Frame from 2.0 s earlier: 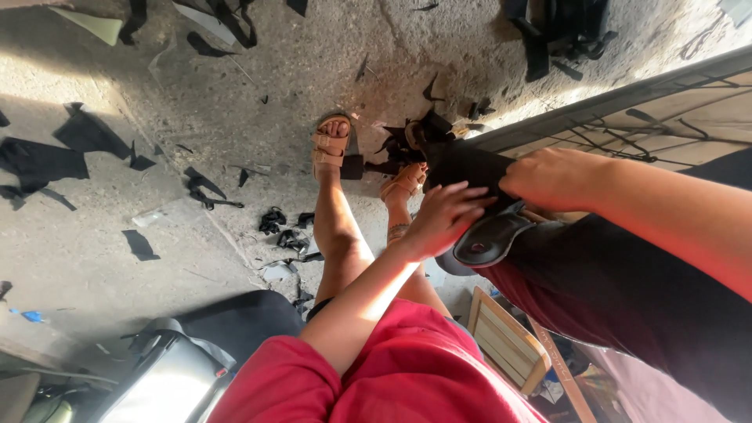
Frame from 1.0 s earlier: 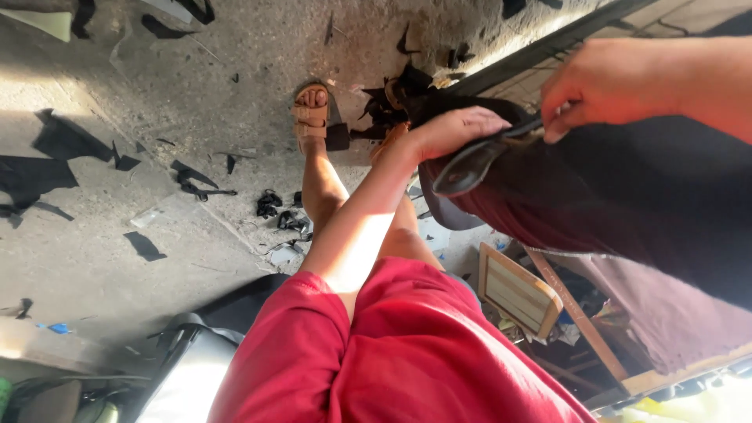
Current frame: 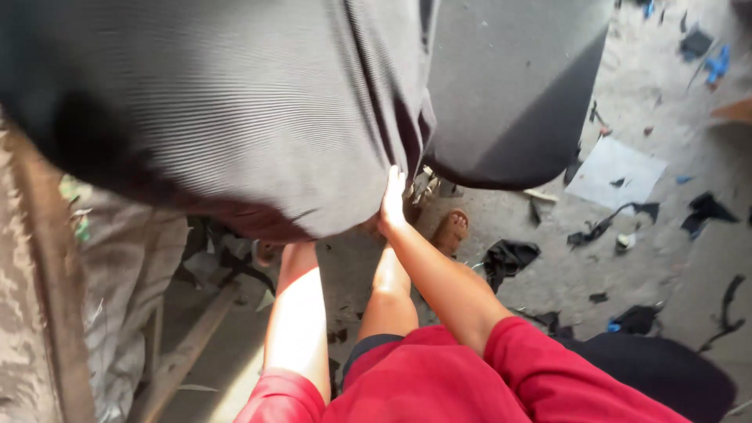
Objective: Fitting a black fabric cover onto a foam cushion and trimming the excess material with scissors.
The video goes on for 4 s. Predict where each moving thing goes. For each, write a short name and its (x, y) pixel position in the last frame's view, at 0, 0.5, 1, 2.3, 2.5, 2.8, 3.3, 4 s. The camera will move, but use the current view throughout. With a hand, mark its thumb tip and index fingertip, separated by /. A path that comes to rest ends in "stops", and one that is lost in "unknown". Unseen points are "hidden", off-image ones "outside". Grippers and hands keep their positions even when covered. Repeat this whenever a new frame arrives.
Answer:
black fabric cover: (247, 112) (296, 46) outside outside outside outside outside outside
left hand: (333, 183)/(327, 174) (343, 243)/(333, 238) outside outside outside outside outside outside
right hand: (392, 192)/(405, 196) (553, 250)/(550, 248) unknown

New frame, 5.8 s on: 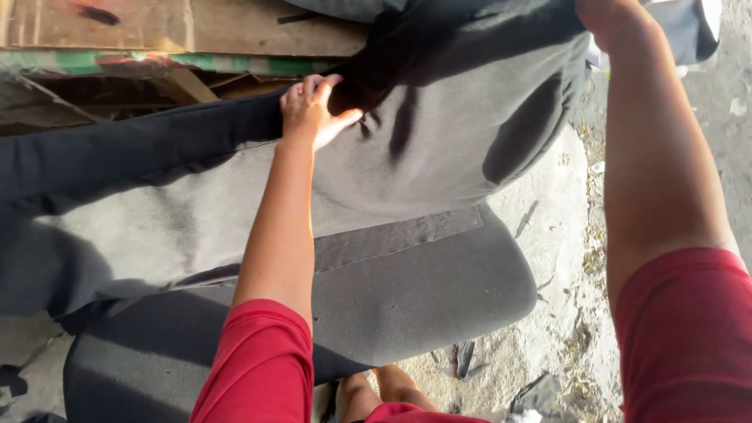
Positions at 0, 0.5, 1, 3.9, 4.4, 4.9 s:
black fabric cover: (353, 159) (355, 179) (388, 160) (402, 103) (385, 93) (371, 115)
left hand: (357, 109)/(337, 77) (362, 130)/(336, 110) (346, 88)/(335, 72) (425, 204)/(418, 202) (424, 202)/(416, 200) (452, 240)/(440, 232)

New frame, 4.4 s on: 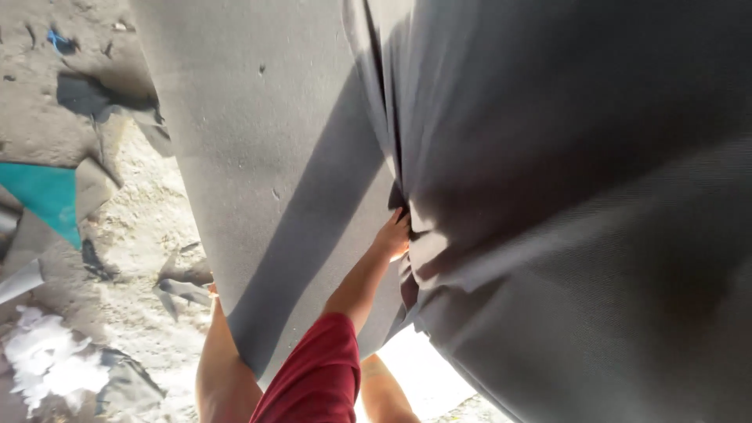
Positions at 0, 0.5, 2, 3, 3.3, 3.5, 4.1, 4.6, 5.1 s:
black fabric cover: (564, 200) (581, 177) (665, 290) outside outside outside outside (714, 219) outside
left hand: (408, 242)/(409, 231) (369, 281)/(382, 266) outside outside outside outside outside outside/(735, 98) outside

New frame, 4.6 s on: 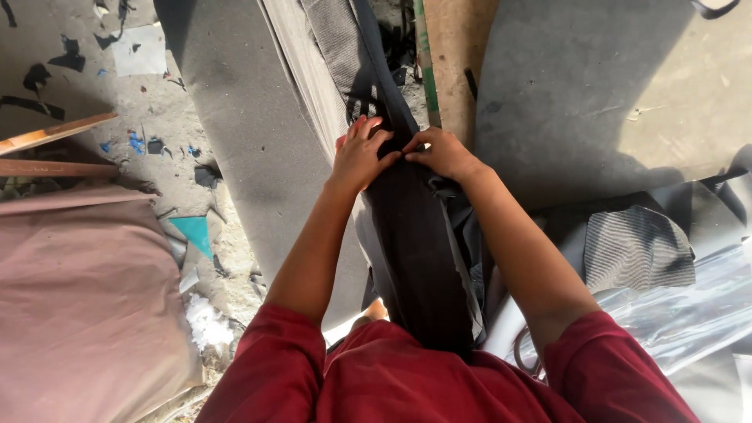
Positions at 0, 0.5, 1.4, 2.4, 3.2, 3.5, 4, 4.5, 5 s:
black fabric cover: (405, 200) (404, 214) (402, 222) (401, 215) (399, 204) stops
large scissors: (528, 350) (528, 350) (545, 331) hidden (499, 255) (497, 250) (502, 253) (499, 248) (497, 249)
left hand: (398, 154)/(390, 138) (395, 162)/(390, 155) (445, 177)/(440, 171) (433, 197)/(462, 210) (458, 194)/(469, 194) stops
right hand: (403, 157)/(403, 148) (452, 207)/(441, 187) (532, 358)/(565, 326) outside/(695, 374) (499, 294)/(497, 285) (497, 285)/(493, 278) (503, 290)/(499, 283) (502, 286)/(496, 279) (497, 283)/(489, 274)

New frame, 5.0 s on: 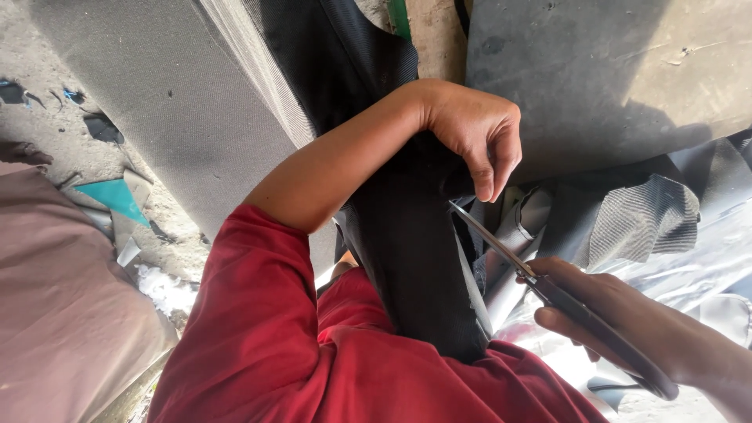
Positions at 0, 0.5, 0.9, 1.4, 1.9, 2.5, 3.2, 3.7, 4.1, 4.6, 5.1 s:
black fabric cover: (399, 211) (400, 211) (400, 211) (398, 206) (397, 206) (389, 185) (390, 186) (385, 180) (397, 164) (399, 131) (398, 145)
large scissors: (545, 288) (550, 289) (538, 278) (539, 256) (545, 260) (517, 213) (510, 207) (508, 200) (512, 179) (360, 230) (449, 26)
left hand: (484, 200)/(496, 198) (485, 201)/(496, 197) (484, 203)/(495, 199) (506, 164)/(510, 160) (447, 159)/(419, 151) (461, 135)/(425, 126) (463, 129)/(432, 126) (461, 60)/(442, 61) (370, 119)/(360, 122) (347, 150)/(356, 113) (344, 152)/(343, 159)
right hand: (535, 315)/(514, 289) (541, 319)/(523, 295) (531, 309)/(504, 269) (527, 283)/(524, 272) (539, 289)/(500, 265) (512, 232)/(505, 239) (503, 226)/(501, 236) (498, 223)/(501, 220) (469, 212)/(490, 173) (383, 245)/(364, 221) (451, 56)/(464, 15)

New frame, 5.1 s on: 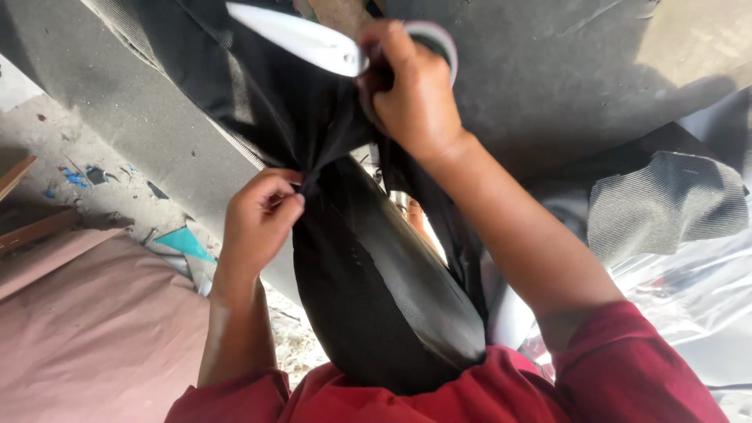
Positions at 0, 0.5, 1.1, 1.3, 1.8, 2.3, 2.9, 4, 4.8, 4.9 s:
black fabric cover: (335, 188) (333, 194) (338, 212) (344, 207) (343, 214) (337, 203) (342, 194) (347, 191) stops
large scissors: (358, 56) (402, 52) (339, 103) (370, 117) (415, 115) (418, 226) (423, 212) (412, 201) (399, 191) (397, 189)
left hand: (299, 199)/(297, 207) (316, 186)/(318, 173) (330, 185)/(300, 145) (330, 183)/(302, 142) (344, 182)/(312, 138) (361, 154)/(350, 152) (384, 142)/(370, 138) (392, 126)/(381, 123) (399, 117)/(389, 116) (400, 117)/(390, 115)
right hand: (375, 82)/(365, 44) (410, 69)/(396, 32) (338, 137)/(341, 91) (383, 131)/(368, 103) (403, 130)/(413, 95) (413, 239)/(411, 246) (414, 220)/(427, 240) (407, 202)/(413, 230) (387, 186)/(403, 218) (385, 185)/(399, 217)

